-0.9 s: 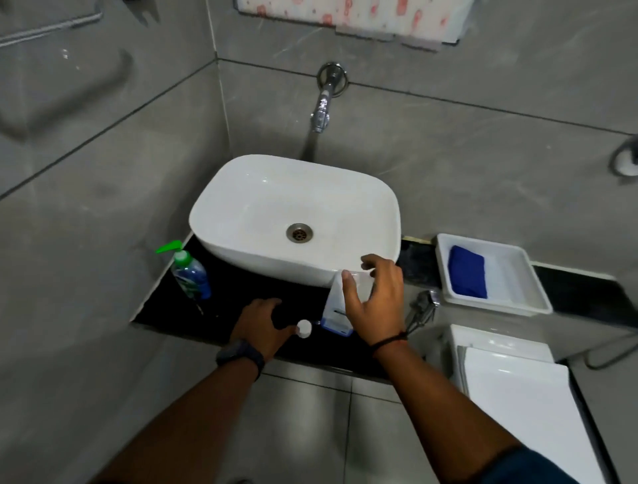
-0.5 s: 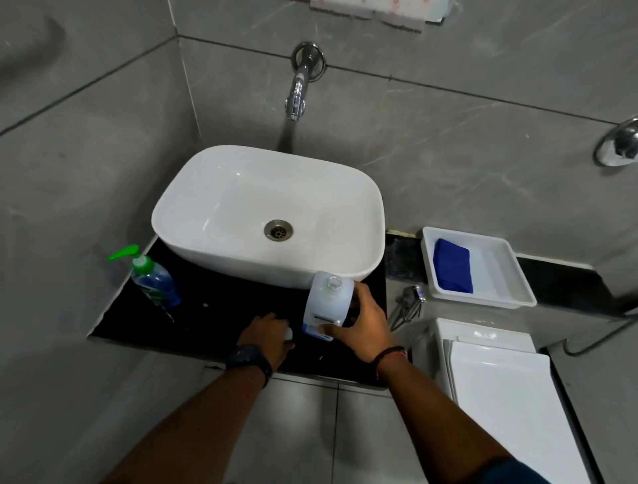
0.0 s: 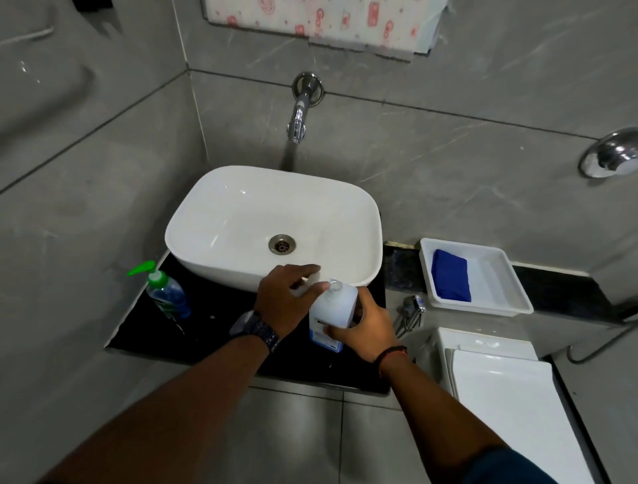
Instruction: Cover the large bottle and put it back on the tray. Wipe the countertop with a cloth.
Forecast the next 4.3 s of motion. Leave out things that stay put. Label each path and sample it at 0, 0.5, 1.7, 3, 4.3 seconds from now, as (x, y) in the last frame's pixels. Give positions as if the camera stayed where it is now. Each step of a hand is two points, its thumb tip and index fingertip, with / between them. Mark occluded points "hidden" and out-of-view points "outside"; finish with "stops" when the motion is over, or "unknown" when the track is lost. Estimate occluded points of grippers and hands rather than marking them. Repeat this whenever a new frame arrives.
large translucent bottle of blue liquid: (332, 315) (346, 308) (359, 299) (487, 231) (496, 257)
small white bottle cap: (313, 316) (346, 273) (366, 262) (511, 200) (513, 239)
blue cloth: (451, 275) (451, 275) (451, 275) (451, 275) (438, 293)
left hand: (327, 285)/(318, 269) (347, 284)/(353, 260) (370, 273)/(375, 253) (479, 244)/(457, 204) (450, 275)/(441, 243)
right hand: (324, 329)/(344, 288) (337, 324)/(357, 284) (356, 322)/(368, 269) (486, 225)/(514, 215) (450, 276)/(457, 278)

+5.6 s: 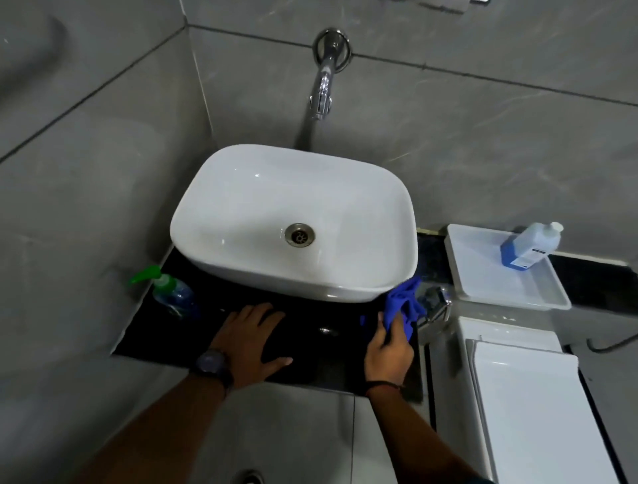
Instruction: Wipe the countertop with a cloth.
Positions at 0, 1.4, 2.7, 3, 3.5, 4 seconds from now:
blue cloth: (403, 306) (344, 331) (349, 328) (318, 323) (321, 335) (331, 335)
left hand: (290, 361)/(280, 313) (271, 375)/(247, 309) (272, 377)/(251, 312) (272, 376)/(250, 311) (271, 376)/(250, 310) (291, 379)/(282, 318)
right hand: (379, 328)/(388, 313) (291, 332)/(332, 304) (305, 335)/(341, 304) (270, 331)/(309, 300) (288, 400)/(295, 326) (325, 339)/(329, 334)

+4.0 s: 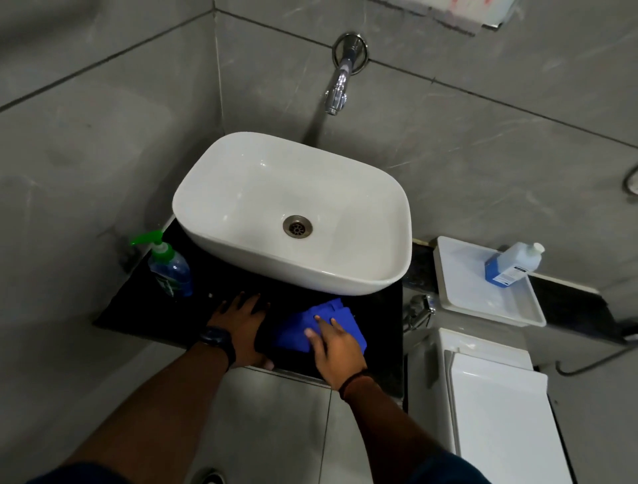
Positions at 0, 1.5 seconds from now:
blue cloth: (319, 327) (467, 284)
left hand: (277, 363)/(274, 303) (466, 293)/(456, 252)
right hand: (316, 326)/(319, 322) (481, 297)/(472, 292)

